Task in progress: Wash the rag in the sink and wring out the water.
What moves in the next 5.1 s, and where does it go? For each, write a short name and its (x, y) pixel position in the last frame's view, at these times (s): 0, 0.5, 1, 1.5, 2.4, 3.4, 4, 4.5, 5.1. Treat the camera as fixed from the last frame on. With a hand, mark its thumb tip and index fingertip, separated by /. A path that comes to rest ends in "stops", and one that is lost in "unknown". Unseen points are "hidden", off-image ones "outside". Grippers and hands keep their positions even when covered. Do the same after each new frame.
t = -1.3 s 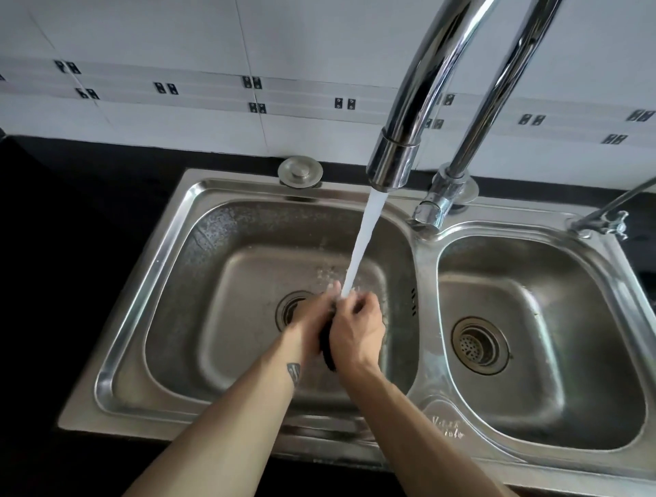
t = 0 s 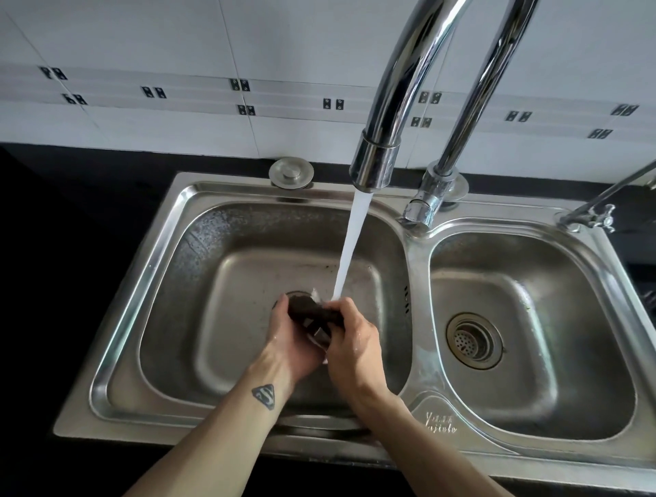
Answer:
dark brown rag: (315, 316) (329, 314) (325, 314) (318, 297) (333, 320) (337, 315) (331, 316) (340, 311) (334, 302)
left hand: (288, 295)/(327, 303) (323, 295)/(335, 298) (328, 285)/(345, 294) (308, 272)/(333, 288) (323, 318)/(328, 321) (317, 304)/(341, 305) (325, 276)/(348, 284) (349, 255)/(366, 293) (357, 333)/(353, 320)
right hand: (335, 328)/(321, 314) (331, 336)/(328, 311) (347, 314)/(342, 322) (332, 288)/(330, 306) (330, 314)/(346, 305) (396, 207)/(420, 236) (329, 285)/(317, 264) (337, 261)/(323, 258) (313, 262)/(303, 260)

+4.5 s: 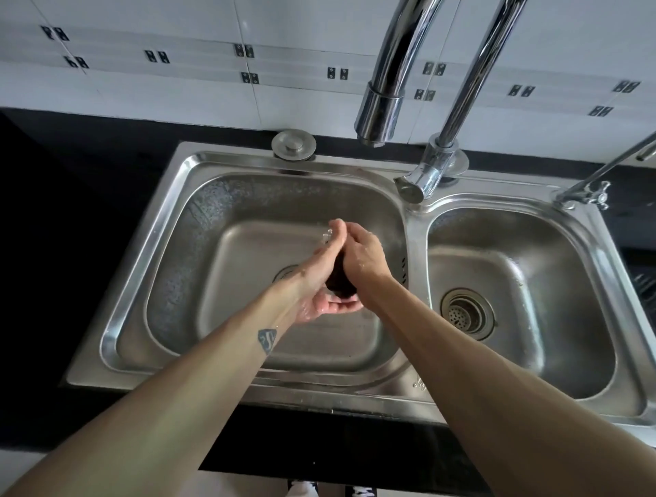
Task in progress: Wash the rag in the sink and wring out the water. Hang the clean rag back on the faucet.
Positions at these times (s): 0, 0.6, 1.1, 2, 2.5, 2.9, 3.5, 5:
dark brown rag: (339, 277) (334, 267) (336, 276) (285, 220) (211, 144) (200, 30) outside outside
left hand: (350, 221)/(365, 261) (355, 295)/(352, 284) (363, 301)/(358, 299) (281, 229)/(294, 205) (198, 149)/(207, 105) outside unknown
right hand: (338, 229)/(324, 226) (315, 227)/(305, 226) (346, 252)/(332, 252) (310, 240)/(307, 242) (227, 101)/(223, 132) outside unknown

